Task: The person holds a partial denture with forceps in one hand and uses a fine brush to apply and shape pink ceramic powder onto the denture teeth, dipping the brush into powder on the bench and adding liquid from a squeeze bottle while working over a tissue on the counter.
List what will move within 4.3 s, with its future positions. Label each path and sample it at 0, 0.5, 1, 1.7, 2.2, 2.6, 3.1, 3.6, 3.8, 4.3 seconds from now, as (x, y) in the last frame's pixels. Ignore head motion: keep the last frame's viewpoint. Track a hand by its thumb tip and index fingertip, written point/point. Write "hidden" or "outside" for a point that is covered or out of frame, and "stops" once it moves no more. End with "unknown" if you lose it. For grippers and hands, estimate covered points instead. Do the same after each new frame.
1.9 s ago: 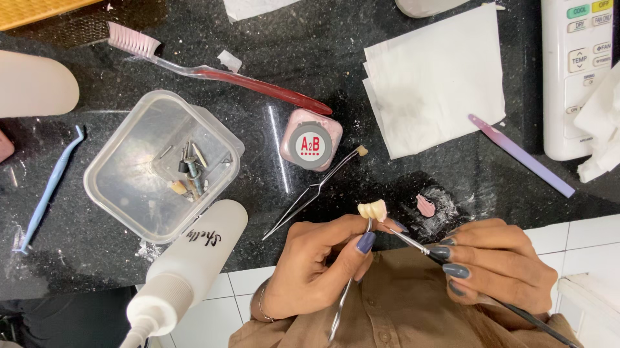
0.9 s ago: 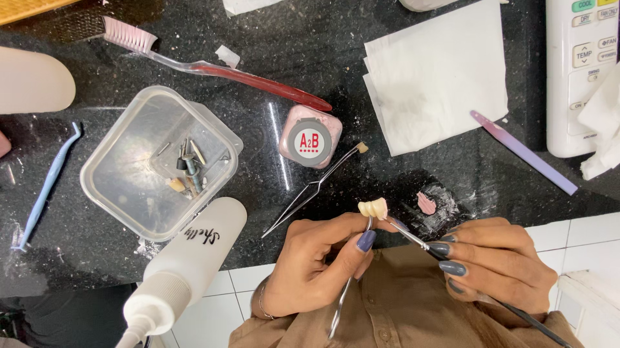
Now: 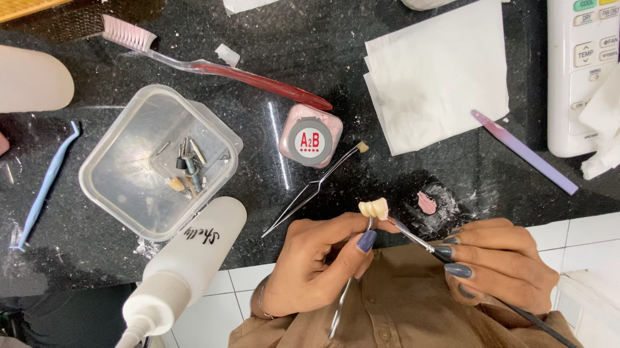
right hand: (458, 285)/(465, 264) (471, 289)/(472, 265) (459, 285)/(466, 266) (478, 291)/(475, 266) (476, 290)/(474, 267) (474, 293)/(475, 267) (471, 288)/(472, 267) (474, 292)/(475, 267) (474, 293)/(474, 268) (466, 287)/(470, 267)

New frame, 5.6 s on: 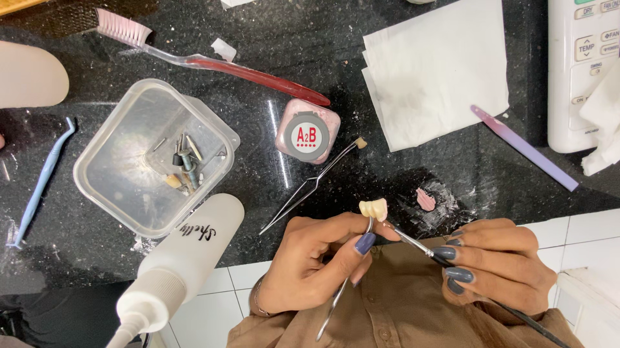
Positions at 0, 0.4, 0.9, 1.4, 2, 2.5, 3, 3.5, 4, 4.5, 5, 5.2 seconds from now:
fine black-handled brush: (475, 283) (475, 285) (475, 288) (475, 287) (474, 286) (475, 286) (473, 288) (473, 287) (473, 289) (481, 284) (483, 282) (494, 283)
right hand: (446, 272)/(465, 264) (441, 271)/(463, 265) (436, 271)/(460, 268) (438, 274)/(460, 270) (442, 274)/(463, 269) (440, 272)/(461, 267) (438, 272)/(459, 269) (442, 272)/(463, 268) (437, 271)/(457, 266) (457, 276)/(469, 266) (462, 275)/(472, 266) (489, 285)/(501, 271)

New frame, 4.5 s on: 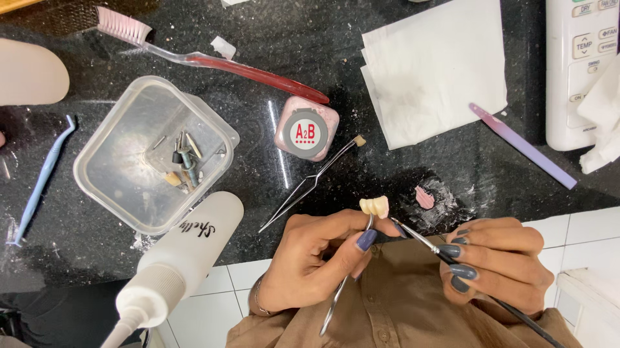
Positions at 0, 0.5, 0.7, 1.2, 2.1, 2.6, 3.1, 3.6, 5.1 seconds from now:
cream partial denture: (375, 206) (375, 208) (377, 213) (384, 221) (379, 217) (375, 215) (369, 211) (371, 214) (370, 208)
ring-handled metal forceps: (341, 288) (341, 288) (341, 288) (342, 290) (343, 289) (345, 289) (356, 287) (363, 291) (359, 285)
fine black-handled brush: (480, 281) (481, 279) (492, 280) (504, 283) (528, 246) (537, 242) outside (481, 251) (591, 240)
flat folded white tissue: (436, 70) (436, 70) (436, 70) (436, 70) (436, 70) (436, 70) (436, 70) (436, 70) (429, 104)
loose creased white tissue: (601, 114) (601, 114) (601, 114) (601, 114) (601, 114) (601, 114) outside (396, 182) outside
left hand: (365, 233)/(390, 229) (366, 234)/(388, 231) (367, 238)/(389, 233) (372, 244)/(390, 233) (369, 241)/(385, 234) (368, 241)/(381, 241) (368, 238)/(379, 238) (372, 242)/(375, 246) (367, 235)/(378, 237)
right hand: (456, 273)/(467, 263) (460, 272)/(470, 263) (487, 282)/(499, 268) (509, 303)/(496, 273) (522, 257)/(513, 228) (490, 204)/(471, 189) (618, 112)/outside (443, 239)/(479, 248) (477, 194)/(464, 183)

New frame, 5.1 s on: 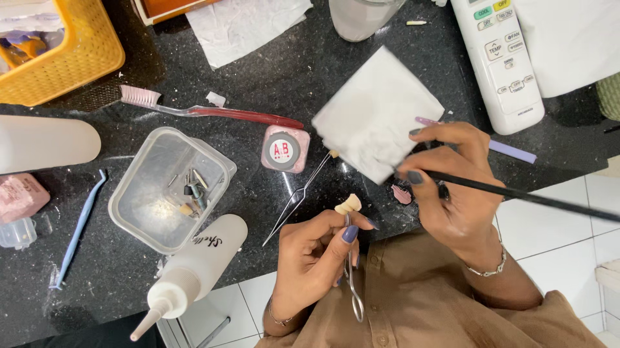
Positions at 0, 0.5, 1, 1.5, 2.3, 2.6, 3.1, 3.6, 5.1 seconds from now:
ring-handled metal forceps: (350, 273) (338, 275) stops
fine black-handled brush: (509, 192) (471, 257) (467, 255) (465, 253) stops
flat folded white tissue: (378, 114) (376, 128) stops
right hand: (418, 173)/(413, 169) (472, 266)/(447, 241) (468, 264)/(442, 240) (464, 258)/(442, 238) (461, 255)/(443, 242) (457, 258)/(438, 242) (464, 263)/(439, 243) (464, 265)/(437, 243) (470, 262)/(443, 241)

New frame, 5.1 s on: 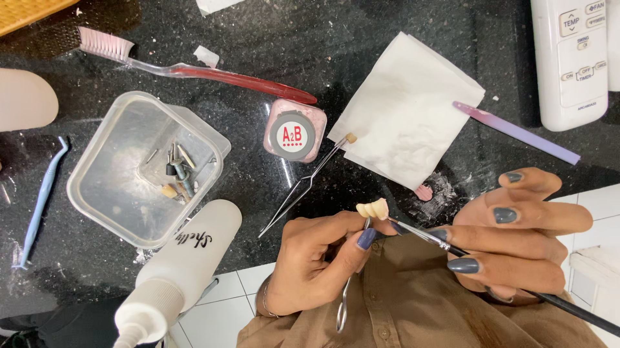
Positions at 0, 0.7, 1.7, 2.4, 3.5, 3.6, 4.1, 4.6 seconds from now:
cream partial denture: (373, 209) (373, 209) (373, 211) (374, 212) (380, 221) stops
ring-handled metal forceps: (346, 287) (346, 288) (344, 289) (343, 289) (330, 308) stops
left hand: (366, 232)/(384, 224) (367, 235)/(381, 226) (364, 234)/(384, 227) (365, 235)/(379, 226) (370, 240)/(387, 242) (370, 242)/(388, 239) (366, 241)/(384, 235) (366, 241)/(384, 236)
right hand: (516, 295)/(478, 262) (509, 293)/(476, 257) (509, 296)/(476, 264) (514, 298)/(480, 268) (511, 304)/(492, 272) (515, 305)/(489, 270) (520, 310)/(486, 276) (522, 316)/(483, 278)

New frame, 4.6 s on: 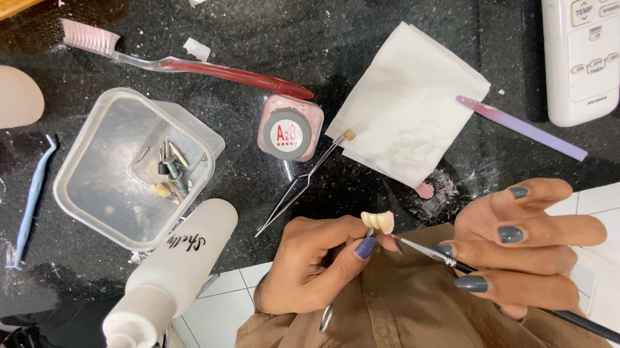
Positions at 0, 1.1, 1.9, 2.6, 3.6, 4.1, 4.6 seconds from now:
cream partial denture: (379, 221) (356, 203) (365, 202) (360, 197) (364, 198) (367, 199) (366, 204)
ring-handled metal forceps: (327, 311) (344, 298) (349, 283) (350, 278) (350, 285) (347, 288) (342, 296)
fine black-handled brush: (509, 288) hidden hidden (588, 96) (463, 159) (481, 167) (471, 171)
left hand: (365, 242)/(383, 237) (355, 239)/(382, 236) (363, 241)/(390, 227) (358, 233)/(387, 218) (361, 235)/(390, 218) (363, 234)/(391, 222) (361, 238)/(387, 226)

